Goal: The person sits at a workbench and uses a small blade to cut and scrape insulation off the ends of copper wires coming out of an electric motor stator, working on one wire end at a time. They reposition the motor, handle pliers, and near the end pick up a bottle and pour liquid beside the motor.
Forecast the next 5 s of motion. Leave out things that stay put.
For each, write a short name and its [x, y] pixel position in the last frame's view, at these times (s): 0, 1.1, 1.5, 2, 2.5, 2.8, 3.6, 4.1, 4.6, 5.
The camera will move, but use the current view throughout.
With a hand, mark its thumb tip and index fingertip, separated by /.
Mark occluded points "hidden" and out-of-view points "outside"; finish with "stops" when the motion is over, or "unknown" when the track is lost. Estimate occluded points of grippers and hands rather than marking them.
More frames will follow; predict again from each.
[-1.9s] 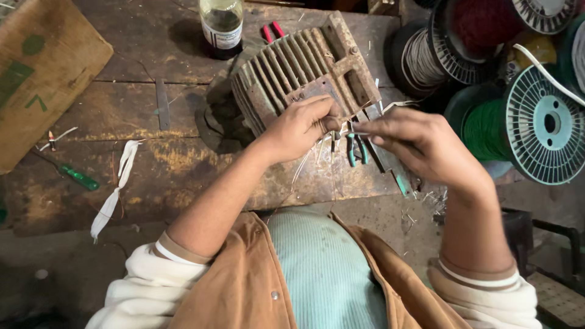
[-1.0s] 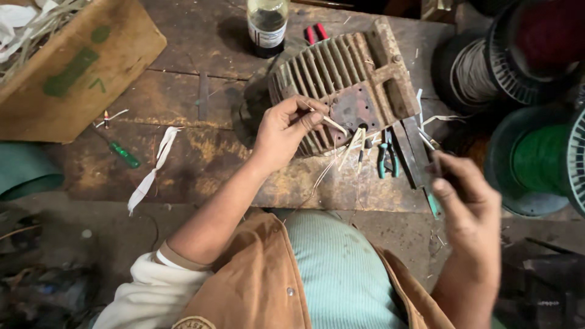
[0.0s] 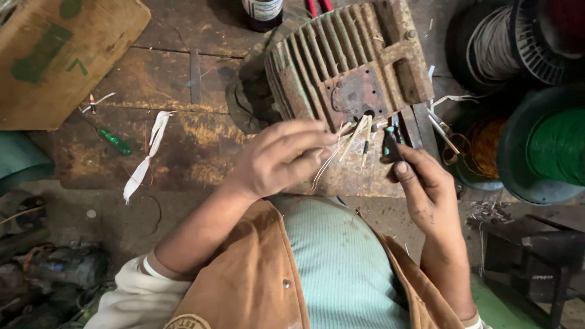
small flat steel blade: [392, 148] [379, 115] [527, 91] [386, 107] [506, 166] [427, 170] [398, 166] [390, 176] [364, 195] [374, 185]
sleeved copper motor lead wires: [349, 135] [357, 136] [362, 133] [358, 136] [354, 117] [350, 115] [347, 128] [354, 142] [362, 142] [370, 134]
left hand: [319, 159]/[324, 157] [360, 110]/[368, 91] [374, 115]/[372, 105] [358, 118]/[371, 102] [356, 75]/[357, 64] [344, 52]/[330, 38] [313, 142]/[307, 125] [323, 190]/[313, 190] [355, 222]/[341, 221] [361, 208]/[360, 189]
right hand: [393, 166]/[391, 146] [382, 134]/[383, 100] [509, 98]/[517, 67] [387, 125]/[396, 95] [484, 182]/[493, 157] [417, 184]/[417, 167] [391, 176]/[387, 160] [387, 185]/[381, 167] [351, 184]/[354, 159] [374, 177]/[370, 171]

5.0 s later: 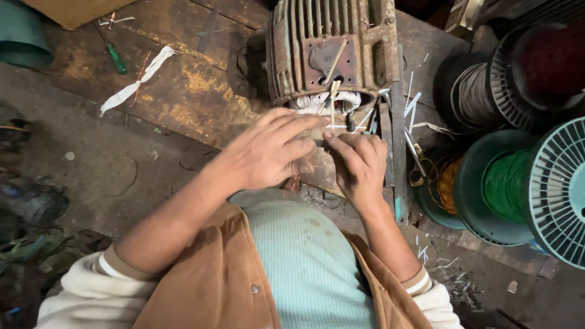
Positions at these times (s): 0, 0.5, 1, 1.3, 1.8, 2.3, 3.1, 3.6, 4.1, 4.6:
small flat steel blade: [323, 139] [358, 202] [327, 155] [331, 150] [337, 161] stops
sleeved copper motor lead wires: [334, 99] [326, 94] [323, 92] [324, 86] [335, 79] [340, 76] [329, 78] [331, 85] [335, 73] [336, 55]
left hand: [308, 166]/[311, 146] [297, 132]/[308, 124] [286, 115]/[287, 93] [309, 104]/[308, 90] [337, 71]/[334, 64] [346, 71]/[358, 62] [314, 74]/[313, 63] [311, 128]/[316, 121] [307, 91]/[310, 83] [335, 34]/[341, 9]
right hand: [332, 152]/[326, 135] [358, 206]/[380, 170] [337, 168]/[335, 151] [335, 156]/[335, 143] [322, 105]/[326, 94] [335, 103]/[338, 92] [352, 87]/[352, 77] [331, 123]/[331, 109] [364, 89]/[365, 80] [344, 43]/[352, 34]

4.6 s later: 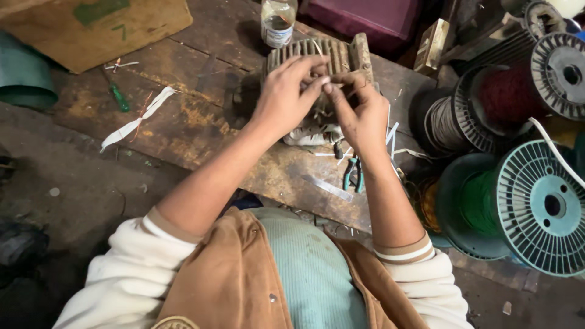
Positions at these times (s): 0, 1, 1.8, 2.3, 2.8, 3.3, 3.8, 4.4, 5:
small flat steel blade: [329, 188] [329, 188] [329, 188] [329, 188] [329, 188] [329, 188] [329, 188] [327, 188] [272, 133]
sleeved copper motor lead wires: [324, 96] [316, 99] [320, 103] [320, 101] [321, 103] [317, 103] [310, 108] [305, 114] [302, 119]
left hand: [322, 80]/[326, 61] [307, 44]/[310, 63] [292, 85]/[278, 64] [307, 62]/[308, 54] [304, 71]/[302, 66] [294, 60]/[292, 61] [259, 70]/[260, 72] [250, 122]/[249, 122] [255, 129]/[257, 133]
right hand: [330, 87]/[336, 79] [334, 63]/[344, 71] [361, 100]/[363, 94] [351, 98]/[342, 77] [351, 104]/[349, 85] [349, 108]/[347, 84] [359, 156]/[360, 144] [327, 196]/[333, 183] [278, 155]/[283, 142]

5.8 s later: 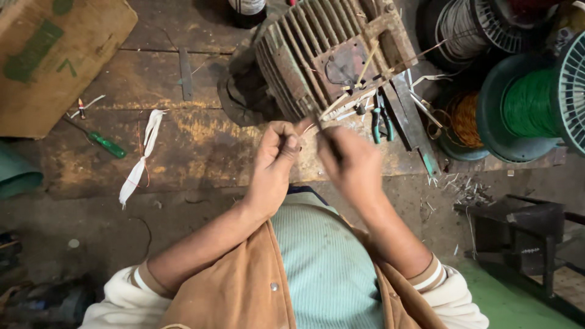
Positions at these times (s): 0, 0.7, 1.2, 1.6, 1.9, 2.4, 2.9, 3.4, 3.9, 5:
small flat steel blade: [320, 128] [351, 149] [363, 160] [364, 159] [363, 159] [367, 172] [385, 157] [368, 153] [356, 141] [366, 140]
sleeved copper motor lead wires: [340, 101] [341, 95] [353, 92] [349, 94] [352, 93] [358, 106] [356, 100] [343, 83] [342, 83] [320, 80]
left hand: [296, 139]/[296, 140] [286, 125]/[289, 120] [344, 120]/[347, 112] [350, 110]/[336, 97] [357, 107]/[354, 95] [361, 122]/[362, 111] [348, 125]/[357, 114] [287, 60]/[293, 55] outside [318, 86]/[305, 75]
right hand: [314, 149]/[321, 145] [350, 158]/[350, 144] [357, 171]/[366, 148] [359, 171]/[370, 145] [357, 171]/[369, 146] [374, 152]/[378, 124] [376, 171]/[386, 150] [370, 164]/[368, 141] [362, 150]/[356, 134] [364, 139]/[361, 133]

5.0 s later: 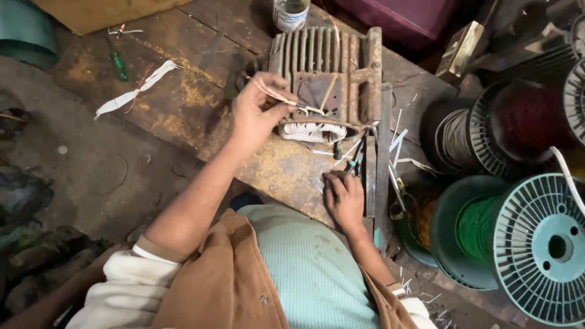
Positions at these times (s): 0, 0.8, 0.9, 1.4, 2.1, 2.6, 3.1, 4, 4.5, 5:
left hand: [293, 104]/[286, 89] [240, 114]/[236, 99] [230, 135]/[229, 121] [212, 184]/[213, 178] [242, 152]/[241, 146] [222, 140]/[218, 137] [225, 140]/[219, 135] [114, 63]/[107, 53] [155, 7]/outside outside
right hand: [327, 184]/[327, 176] [329, 186]/[330, 179] [330, 187]/[330, 179] [335, 181]/[345, 165] [337, 182]/[343, 166] [335, 179]/[340, 163] [334, 178]/[338, 161] [315, 202]/[318, 191] [319, 211]/[323, 199] [311, 227]/[315, 214]

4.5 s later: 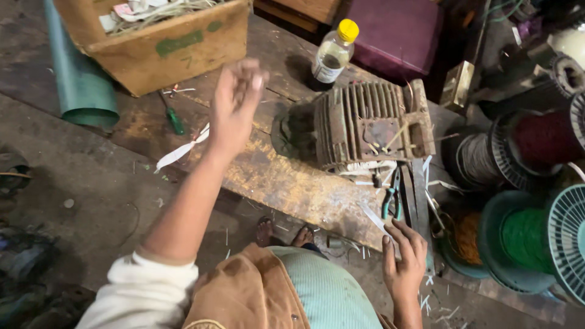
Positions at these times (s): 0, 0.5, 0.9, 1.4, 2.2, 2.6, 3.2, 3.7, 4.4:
dark power cord with white plug: hidden [288, 37] [286, 230] [322, 292] [345, 309] [378, 308] [386, 293] [381, 275] [431, 187]
left hand: [257, 80]/[253, 66] outside/[230, 9] [188, 200]/[246, 198] [237, 317]/[236, 309] [138, 242]/[178, 233] [162, 197]/[183, 187] [290, 222]/[291, 219] [260, 235]/[256, 235] [279, 238]/[277, 242]
right hand: [387, 238]/[389, 226] [387, 254]/[390, 241] [377, 253]/[390, 229] [376, 272]/[372, 259] [495, 328]/[502, 320] outside outside [577, 122]/[580, 99] [457, 78]/[446, 81]

